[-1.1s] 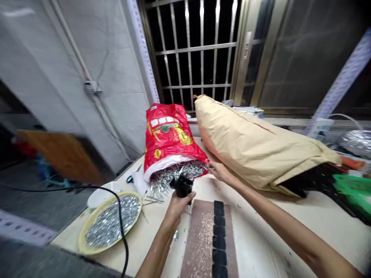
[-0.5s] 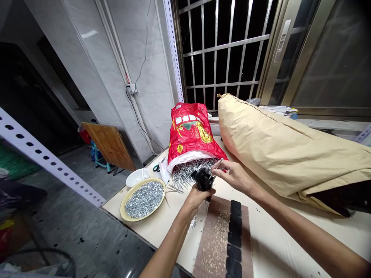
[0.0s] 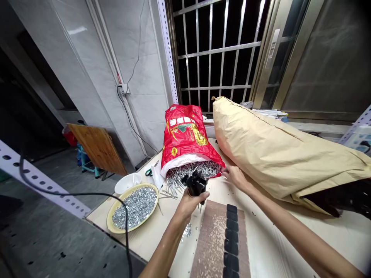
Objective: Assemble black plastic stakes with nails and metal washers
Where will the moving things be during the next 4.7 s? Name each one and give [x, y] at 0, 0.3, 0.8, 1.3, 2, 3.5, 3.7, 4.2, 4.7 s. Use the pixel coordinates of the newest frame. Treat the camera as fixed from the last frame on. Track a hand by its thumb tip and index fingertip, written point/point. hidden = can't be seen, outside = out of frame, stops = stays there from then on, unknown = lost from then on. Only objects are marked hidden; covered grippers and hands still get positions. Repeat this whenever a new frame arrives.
bundle of black plastic stakes: [196, 185] [193, 182] [202, 183] [198, 178] [211, 169] [194, 171] [197, 172] [197, 174] [201, 175]
left hand: [211, 192]/[204, 190] [207, 191]/[200, 189] [205, 193]/[204, 185] [212, 187]/[206, 185] [215, 172]/[212, 171] [205, 177]/[203, 171] [207, 179]/[206, 174] [208, 181]/[207, 177] [211, 184]/[210, 178]
right hand: [225, 171]/[225, 173] [227, 175]/[223, 174] [209, 172]/[209, 178] [213, 159]/[211, 146] [211, 167]/[211, 167] [219, 172]/[216, 173] [216, 172]/[214, 175] [222, 167]/[220, 170] [227, 184]/[224, 185]

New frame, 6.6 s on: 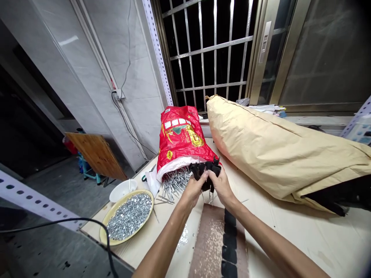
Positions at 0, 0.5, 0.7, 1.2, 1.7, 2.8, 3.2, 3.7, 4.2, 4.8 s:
bundle of black plastic stakes: [206, 172] [205, 172] [204, 172] [194, 175] [217, 190] [220, 168] [232, 195] [236, 202] [232, 196] [235, 201]
left hand: [209, 173]/[210, 169] [211, 174]/[212, 172] [215, 181]/[211, 180] [201, 184]/[197, 186] [208, 197]/[213, 190] [226, 176]/[224, 173] [223, 195]/[227, 189] [224, 200]/[233, 194] [225, 201]/[224, 186] [190, 239]/[192, 234]
right hand: [210, 170]/[211, 165] [208, 167]/[202, 168] [210, 165]/[199, 170] [231, 197]/[231, 199] [219, 184]/[218, 184] [240, 169]/[235, 163] [236, 188]/[230, 185] [229, 181]/[230, 183] [230, 205]/[219, 190] [241, 240]/[236, 233]

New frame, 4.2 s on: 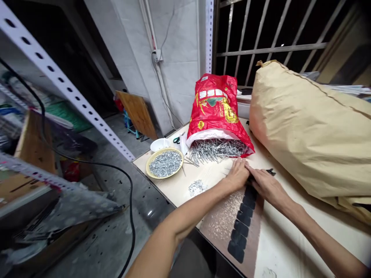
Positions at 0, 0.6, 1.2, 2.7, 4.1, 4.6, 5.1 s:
black plastic stake with nail: hidden [268, 214] [259, 213] [269, 222] [267, 224] [270, 228] [273, 226]
left hand: [246, 176]/[249, 163] [210, 192]/[212, 189] [217, 189]/[218, 190] [243, 199]/[242, 201] [247, 203]/[244, 206] [246, 202]/[243, 208] [247, 204]/[244, 209]
right hand: [251, 180]/[245, 165] [257, 208]/[253, 202] [247, 206]/[239, 198] [251, 208]/[246, 206] [251, 209]/[247, 213] [253, 213]/[249, 211] [254, 214]/[250, 213]

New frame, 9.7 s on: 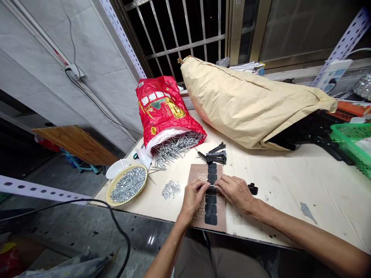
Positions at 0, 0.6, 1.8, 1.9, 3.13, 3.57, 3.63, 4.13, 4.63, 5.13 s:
left hand: [210, 184]/[212, 187] [210, 184]/[212, 188] [196, 183]/[199, 178] [196, 183]/[199, 177] [205, 179]/[207, 187] [208, 182]/[206, 183] [207, 181]/[206, 183] [207, 178]/[207, 179] [210, 177]/[210, 178] [213, 179]/[210, 181]
right hand: [217, 186]/[218, 188] [216, 188]/[215, 189] [216, 180]/[218, 184] [215, 187]/[218, 190] [221, 183]/[217, 183] [219, 183]/[214, 182] [219, 184]/[213, 183] [217, 184]/[210, 182] [219, 183]/[213, 181] [220, 182]/[219, 183]

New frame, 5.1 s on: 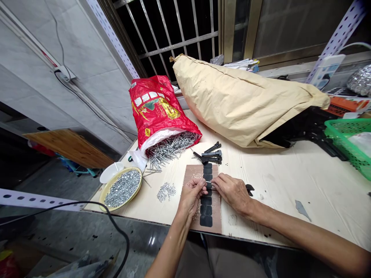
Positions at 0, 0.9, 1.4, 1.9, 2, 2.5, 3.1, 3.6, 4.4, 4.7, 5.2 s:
black plastic stake with nail: [228, 185] [223, 184] [225, 184] [226, 185] [225, 186] [226, 186] [224, 187] [220, 184] [228, 186] [229, 187] [230, 192]
left hand: [207, 181]/[205, 182] [204, 179]/[202, 181] [204, 179]/[203, 182] [205, 180]/[203, 183] [204, 179]/[203, 182] [204, 180]/[202, 183] [205, 179]/[203, 183] [205, 178]/[204, 182] [205, 180]/[205, 182] [167, 183]/[168, 184] [156, 199]/[157, 198]
right hand: [215, 183]/[214, 184] [213, 184]/[211, 181] [214, 182]/[212, 182] [213, 184]/[214, 186] [213, 183]/[214, 187] [212, 183]/[210, 186] [212, 182]/[212, 188] [211, 181]/[212, 186] [213, 183]/[213, 186] [217, 184]/[218, 190] [218, 192]/[218, 193]

